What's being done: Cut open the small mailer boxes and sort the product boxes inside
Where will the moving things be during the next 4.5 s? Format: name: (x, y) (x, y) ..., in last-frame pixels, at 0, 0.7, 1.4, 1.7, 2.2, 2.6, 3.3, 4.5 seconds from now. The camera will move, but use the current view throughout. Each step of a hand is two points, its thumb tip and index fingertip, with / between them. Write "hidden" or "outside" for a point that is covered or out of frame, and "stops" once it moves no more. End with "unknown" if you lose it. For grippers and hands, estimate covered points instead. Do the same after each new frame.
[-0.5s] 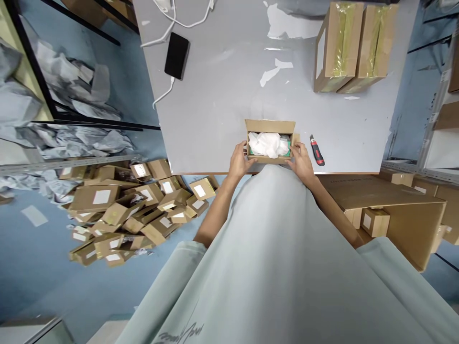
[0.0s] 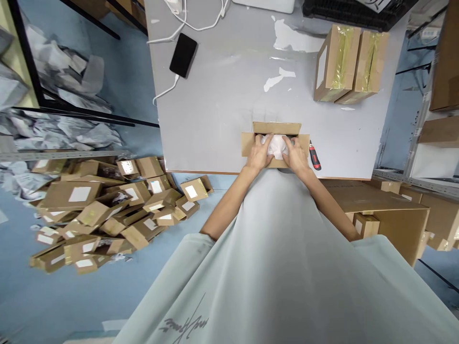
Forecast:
crumpled white packing wrap: (277, 146) (244, 137) (218, 135) stops
green and pink product box: (286, 149) (286, 149) (264, 149) (277, 148) (276, 148) (276, 147) (275, 144) (270, 147)
left hand: (270, 155)/(272, 134) (244, 144)/(243, 132) (228, 147)/(230, 129) (263, 153)/(271, 152) (264, 153)/(268, 145) (263, 150)/(268, 143) (260, 150)/(265, 142) (254, 148)/(259, 145)
right hand: (284, 155)/(283, 138) (251, 143)/(241, 133) (266, 143)/(259, 138) (290, 152)/(286, 153) (291, 149)/(286, 145) (288, 151)/(286, 145) (290, 149)/(288, 146) (286, 148)/(283, 147)

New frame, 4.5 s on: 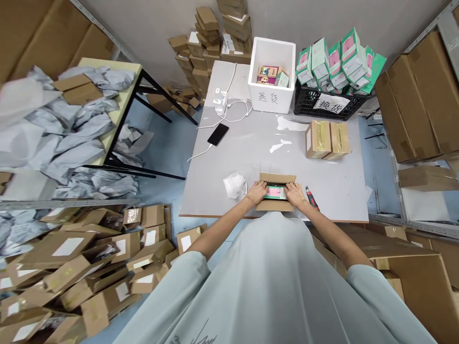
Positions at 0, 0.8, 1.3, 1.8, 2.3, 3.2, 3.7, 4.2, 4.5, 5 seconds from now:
green and pink product box: (275, 192) (276, 188) (281, 169) (288, 160) (286, 162) (244, 170) (246, 175) (262, 176) (272, 183) (278, 180)
left hand: (262, 194)/(266, 191) (261, 193)/(267, 188) (265, 182)/(261, 174) (274, 178)/(277, 170) (271, 180)/(265, 171) (216, 142)/(229, 137) (237, 150)/(241, 143) (259, 147)/(258, 139) (258, 152)/(261, 143) (274, 161)/(268, 150)
right hand: (289, 192)/(286, 191) (292, 194)/(288, 187) (299, 161)/(301, 155) (306, 136)/(298, 128) (307, 142)/(302, 134) (263, 184)/(258, 184) (264, 190)/(248, 202) unknown

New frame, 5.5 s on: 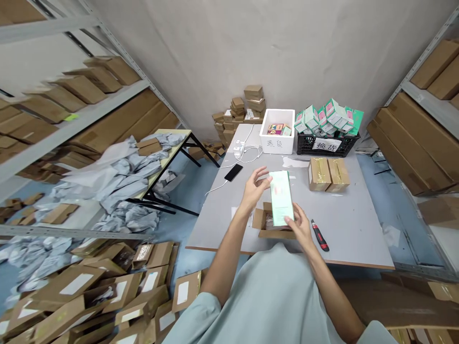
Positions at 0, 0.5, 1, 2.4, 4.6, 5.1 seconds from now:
green and pink product box: (281, 198) (280, 200) (280, 196) (286, 193) (317, 112) (317, 112)
left hand: (272, 177)/(268, 168) (273, 183)/(272, 176) (278, 184)/(270, 175) (277, 185)/(272, 179) (310, 131)/(309, 131) (259, 200)/(256, 199)
right hand: (285, 216)/(288, 203) (292, 215)/(284, 211) (280, 218)/(288, 204) (292, 211)/(291, 202) (319, 127)/(323, 128) (314, 202)/(315, 204)

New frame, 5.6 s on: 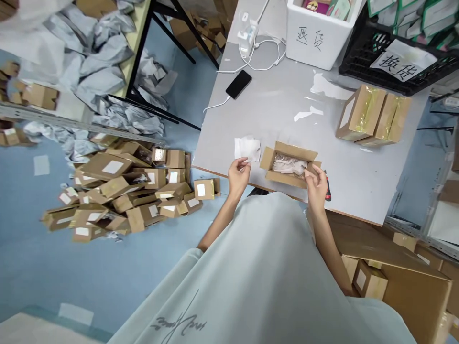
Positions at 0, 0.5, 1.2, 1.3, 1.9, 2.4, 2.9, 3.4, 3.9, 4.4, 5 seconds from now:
small cardboard mailer box with open flaps: (290, 166) (289, 168) (289, 168) (289, 168) (289, 168) (289, 168) (270, 168) (144, 187) (74, 212) (34, 243) outside
crumpled white packing wrap: (247, 149) (244, 147) (241, 154) (240, 148) (289, 165) (292, 169) (273, 170) (150, 186) (80, 208) (39, 237) outside
left hand: (249, 164)/(247, 159) (241, 153)/(245, 147) (239, 160)/(242, 153) (238, 157)/(241, 148) (282, 168)/(287, 167) (265, 164)/(261, 156) (244, 168)/(243, 167) (134, 206)/(136, 206) (84, 237)/(90, 236) (40, 268)/(62, 262) outside
right hand: (306, 172)/(310, 166) (236, 155)/(240, 147) (238, 158)/(242, 151) (237, 159)/(241, 147) (290, 171)/(287, 166) (316, 175)/(318, 172) (293, 173)/(297, 177) (158, 179)/(177, 178) (68, 194)/(95, 187) (17, 225)/(49, 215) outside

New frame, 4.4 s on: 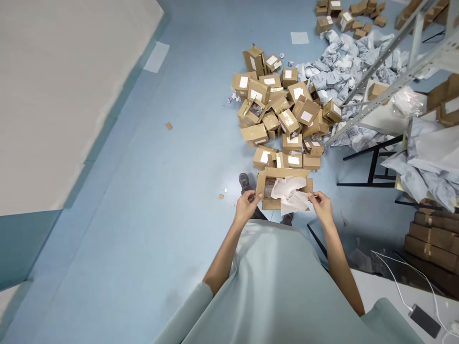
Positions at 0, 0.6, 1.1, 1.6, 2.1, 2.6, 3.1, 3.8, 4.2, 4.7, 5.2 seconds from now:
small cardboard mailer box with open flaps: (285, 189) (212, 103) (206, 24) hidden hidden hidden hidden hidden hidden hidden hidden
crumpled white packing wrap: (290, 193) (214, 106) (205, 34) hidden hidden hidden hidden hidden hidden hidden hidden
left hand: (261, 194)/(259, 194) (189, 100)/(189, 104) outside/(174, 1) (215, 124)/(210, 128) (255, 259)/(255, 247) outside outside outside outside outside outside
right hand: (308, 192)/(309, 197) (230, 105)/(236, 117) (228, 50)/(231, 60) (231, 129)/(235, 140) (261, 270)/(264, 255) outside outside outside outside outside outside

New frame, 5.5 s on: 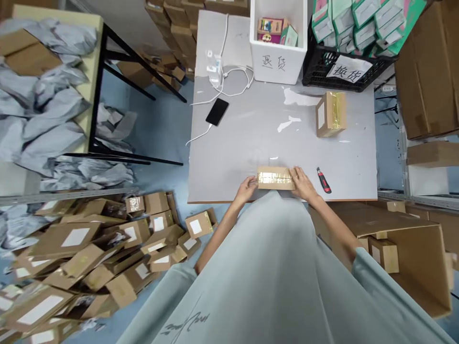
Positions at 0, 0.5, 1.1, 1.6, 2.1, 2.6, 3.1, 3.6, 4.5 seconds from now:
small mailer box sealed with yellow tape: (275, 179) (279, 171) (278, 158) (286, 170) (285, 168) (285, 166) (284, 169) (284, 165) (285, 175)
left hand: (258, 183)/(256, 177) (264, 177)/(262, 172) (265, 169)/(263, 164) (269, 173)/(267, 168) (273, 179)/(266, 167) (270, 175)/(269, 171) (267, 175)/(265, 173) (272, 177)/(268, 175) (264, 176)/(265, 175)
right hand: (290, 192)/(289, 169) (293, 177)/(293, 172) (294, 169)/(291, 167) (304, 172)/(302, 167) (298, 178)/(301, 164) (302, 172)/(298, 170) (299, 176)/(299, 171) (299, 178)/(297, 171) (294, 184)/(294, 176)

